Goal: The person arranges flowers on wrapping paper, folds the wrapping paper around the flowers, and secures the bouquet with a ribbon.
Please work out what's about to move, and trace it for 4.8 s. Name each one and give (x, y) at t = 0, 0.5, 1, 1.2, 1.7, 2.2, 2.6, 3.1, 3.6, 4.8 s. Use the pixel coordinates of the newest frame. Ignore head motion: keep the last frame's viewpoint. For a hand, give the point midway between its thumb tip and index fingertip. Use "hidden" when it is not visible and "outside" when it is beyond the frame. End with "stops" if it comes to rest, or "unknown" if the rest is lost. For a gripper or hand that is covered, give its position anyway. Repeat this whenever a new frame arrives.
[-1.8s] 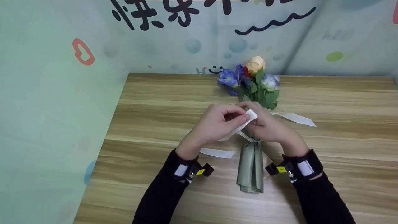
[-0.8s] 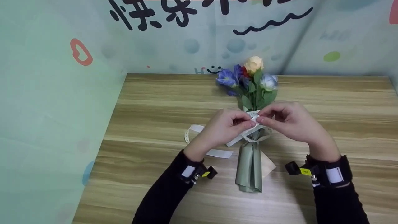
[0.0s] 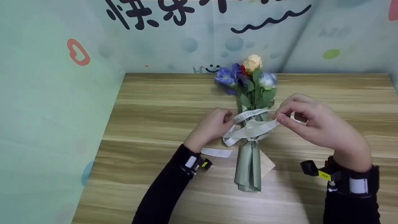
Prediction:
left hand: (233, 115) (221, 97) (182, 80) (229, 112) (279, 158) (270, 150) (238, 120) (229, 130) (242, 161) (238, 130)
right hand: (277, 117) (278, 111) (279, 106) (275, 101) (273, 102) (270, 107) (268, 114) (265, 122) (266, 120) (265, 117)

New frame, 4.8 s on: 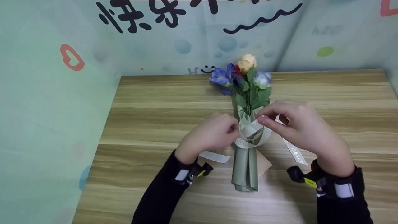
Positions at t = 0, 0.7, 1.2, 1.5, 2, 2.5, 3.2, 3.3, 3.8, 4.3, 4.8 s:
white printed ribbon: (249, 133) (248, 136) (247, 138) (245, 141) (245, 141) (245, 140) (247, 140) (247, 140) (250, 139) (252, 139) (253, 137)
left hand: (233, 131) (244, 122) (249, 129) (257, 130) (264, 132) (253, 126) (238, 126) (237, 125) (227, 128) (228, 125) (210, 130)
right hand: (258, 116) (255, 125) (250, 126) (247, 126) (244, 128) (247, 126) (269, 117) (269, 118) (275, 118) (283, 118) (292, 125)

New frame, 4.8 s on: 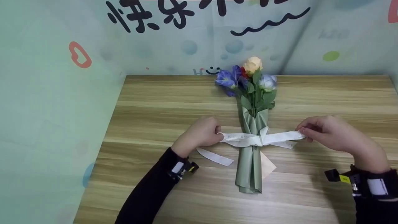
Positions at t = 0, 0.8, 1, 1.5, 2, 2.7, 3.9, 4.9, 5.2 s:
left hand: (215, 131) (200, 128) (197, 126) (204, 123) (209, 121) (211, 124) (238, 136) (214, 133) (209, 130)
right hand: (297, 128) (310, 136) (312, 141) (282, 129) (289, 134) (301, 129) (296, 145) (313, 147) (310, 147)

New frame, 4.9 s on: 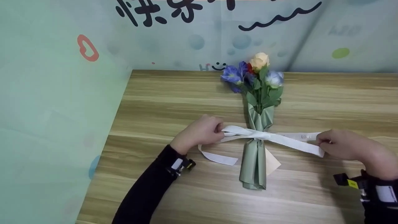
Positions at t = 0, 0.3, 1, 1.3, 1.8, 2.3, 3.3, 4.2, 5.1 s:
white printed ribbon: (260, 134) (259, 134) (255, 138) (254, 139) (254, 139) (254, 139) (255, 141) (255, 140) (261, 142)
left hand: (219, 129) (215, 126) (201, 124) (197, 127) (205, 129) (211, 134) (204, 133) (191, 143) (259, 136)
right hand: (319, 144) (316, 145) (319, 156) (323, 156) (310, 152) (309, 156) (313, 139) (281, 127) (279, 159)

